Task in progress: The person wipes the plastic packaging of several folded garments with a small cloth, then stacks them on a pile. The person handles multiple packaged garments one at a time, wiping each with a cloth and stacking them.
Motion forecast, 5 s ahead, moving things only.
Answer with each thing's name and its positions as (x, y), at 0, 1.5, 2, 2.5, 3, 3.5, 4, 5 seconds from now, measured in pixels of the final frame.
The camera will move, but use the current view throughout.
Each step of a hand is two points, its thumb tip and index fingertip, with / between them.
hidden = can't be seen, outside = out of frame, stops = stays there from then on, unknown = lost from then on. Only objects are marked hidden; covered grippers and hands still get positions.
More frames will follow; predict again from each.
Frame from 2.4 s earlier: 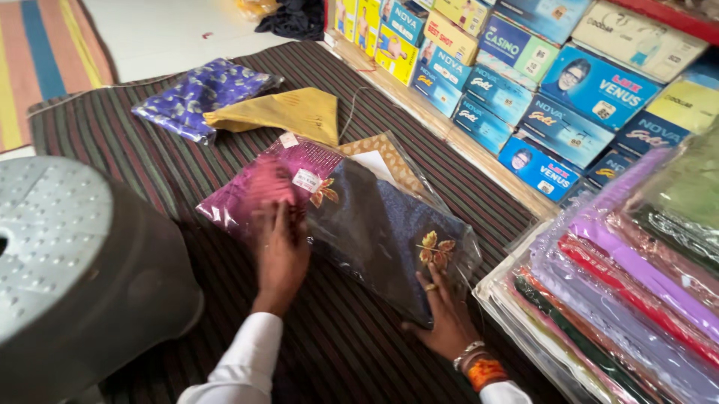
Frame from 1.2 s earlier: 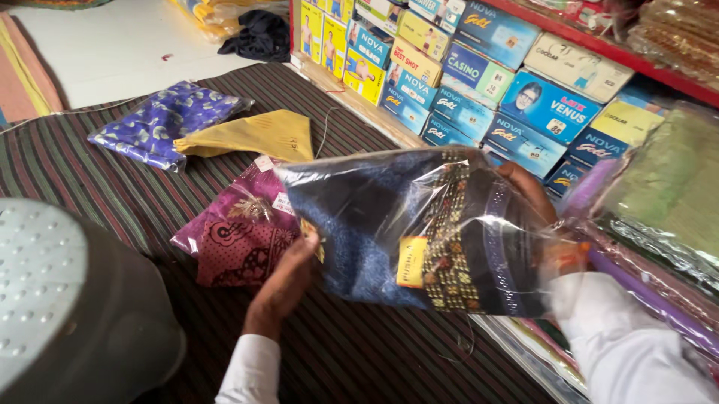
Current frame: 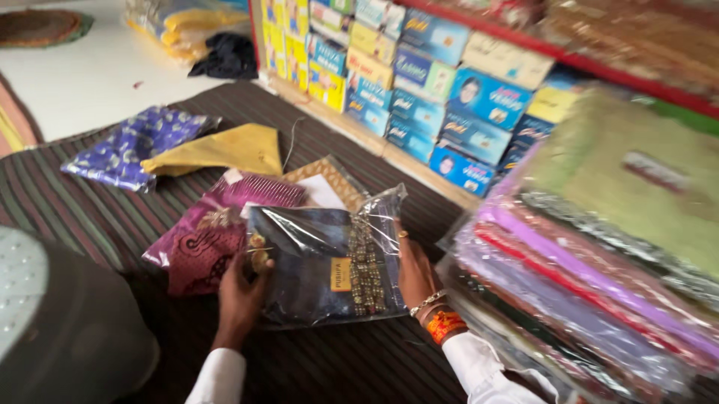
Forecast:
navy embroidered garment in plastic: (324, 261) (573, 176) (577, 181) (573, 189) (556, 188) (560, 189) (567, 169) (602, 154)
left hand: (270, 262)/(255, 250) (585, 131)/(550, 107) outside outside (708, 181)/(670, 126) (702, 188)/(662, 130) (696, 229)/(681, 170) (403, 214)/(385, 181)
right hand: (403, 256)/(398, 218) outside outside outside outside (716, 198)/outside (712, 193)/outside (447, 231)/(431, 220)

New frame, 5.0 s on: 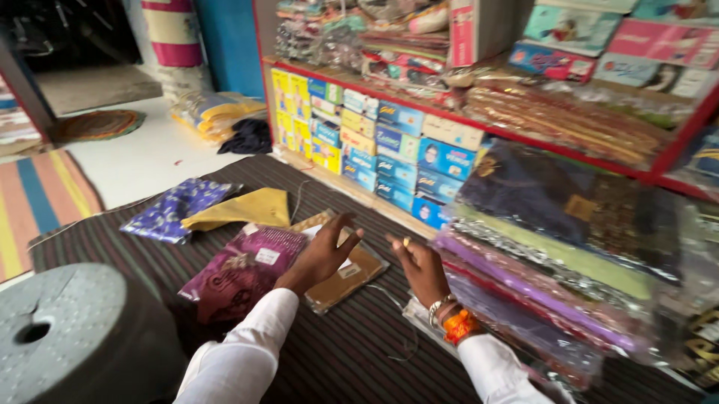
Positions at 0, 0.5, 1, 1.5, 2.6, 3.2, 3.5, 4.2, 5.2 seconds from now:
golden leaf-print garment in plastic: (343, 264) (343, 264) (333, 250) (336, 256) (334, 267) stops
small pink and black patterned cloth: (230, 292) (251, 292) (249, 297) (250, 291) (347, 293) (355, 301) (343, 298) (342, 260) (338, 243)
left hand: (362, 233)/(353, 213) (272, 299)/(261, 290) (258, 300)/(236, 286) (248, 287)/(240, 287) (314, 288)/(307, 279) (342, 282)/(346, 262) (356, 276)/(347, 259) (361, 245)/(356, 230) (354, 230)/(344, 218)
right hand: (394, 244)/(388, 240) (358, 293)/(353, 294) (343, 296)/(344, 298) (349, 300)/(352, 302) (367, 313)/(376, 317) (379, 290)/(383, 277) (380, 295)/(384, 274) (376, 293)/(387, 271) (372, 290)/(384, 274)

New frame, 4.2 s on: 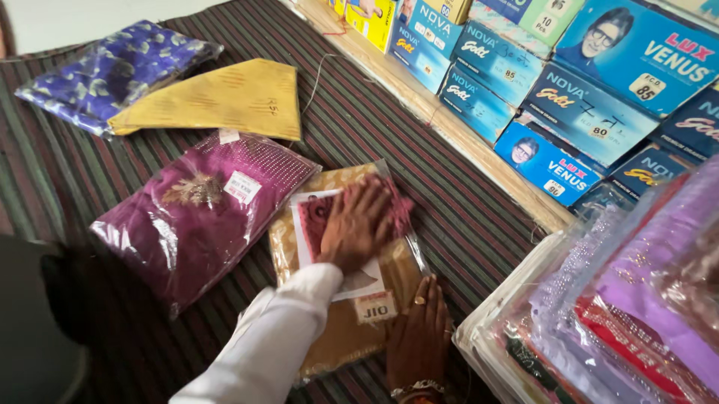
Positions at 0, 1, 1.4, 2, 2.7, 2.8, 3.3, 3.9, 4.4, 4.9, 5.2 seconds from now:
golden leaf-print garment in plastic: (351, 269) (343, 268) (344, 266) (343, 262) (340, 260) (340, 264) (346, 273) (319, 277) (316, 265) (372, 278) (372, 266)
small pink and black patterned cloth: (354, 215) (349, 182) (291, 247) (330, 213) (321, 319) (330, 329) (258, 285) (257, 275) (236, 276) (120, 255) (154, 255)
left hand: (391, 218)/(387, 186) (384, 182)/(370, 153) (318, 237)/(291, 207) (370, 216)/(349, 182) (360, 304)/(349, 268) (379, 327)/(374, 291) (285, 299)/(288, 268) (220, 242)/(264, 231) (189, 241)/(227, 223) (59, 247)/(98, 214) (92, 239)/(138, 207)
right hand: (402, 311)/(429, 278) (395, 302)/(422, 275) (392, 305)/(419, 274) (396, 304)/(421, 273) (395, 305)/(422, 274) (398, 303)/(422, 275) (400, 303)/(424, 275) (358, 334)/(374, 293) (347, 318)/(354, 306) (491, 300)/(478, 277) (443, 327)/(427, 304)

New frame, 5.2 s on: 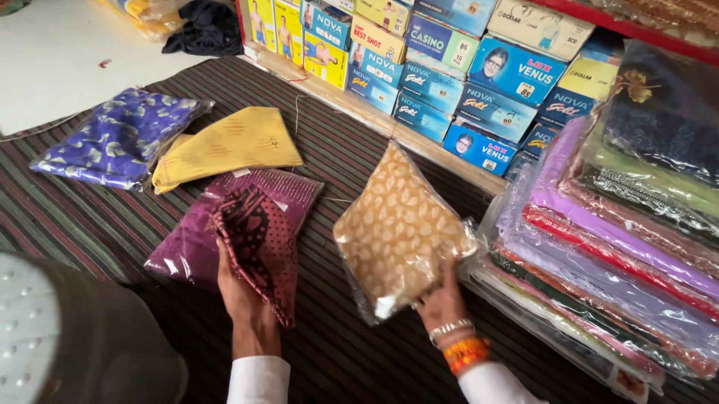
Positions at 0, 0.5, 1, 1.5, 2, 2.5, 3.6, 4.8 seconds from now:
golden leaf-print garment in plastic: (401, 230) (422, 149) (363, 243) (361, 227) (373, 231) (373, 224) (363, 247) (597, 270)
small pink and black patterned cloth: (258, 247) (262, 245) (273, 250) (375, 271) (331, 254) (384, 216) (293, 294) (289, 298)
left hand: (217, 241)/(239, 215) (223, 239)/(246, 215) (241, 237)/(269, 216) (387, 278)/(378, 254) (353, 260)/(336, 239) (406, 223)/(396, 200) (273, 280)/(279, 278) (377, 281)/(383, 265)
right hand: (454, 267)/(435, 260) (442, 155)/(432, 149) (424, 302)/(416, 303) (410, 276)/(421, 243) (409, 269)/(417, 244) (407, 265)/(416, 246) (381, 310)/(384, 289) outside/(663, 147)

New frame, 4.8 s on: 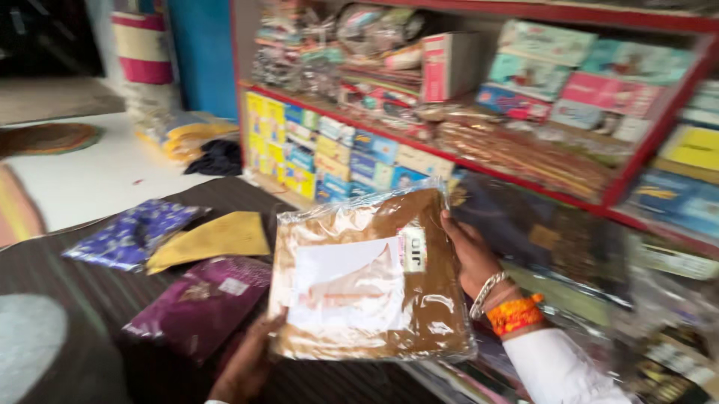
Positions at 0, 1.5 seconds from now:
golden leaf-print garment in plastic: (368, 278) (543, 228)
left hand: (284, 312)/(297, 308) (450, 223)/(427, 202)
right hand: (445, 217)/(429, 221) (569, 246)/(580, 237)

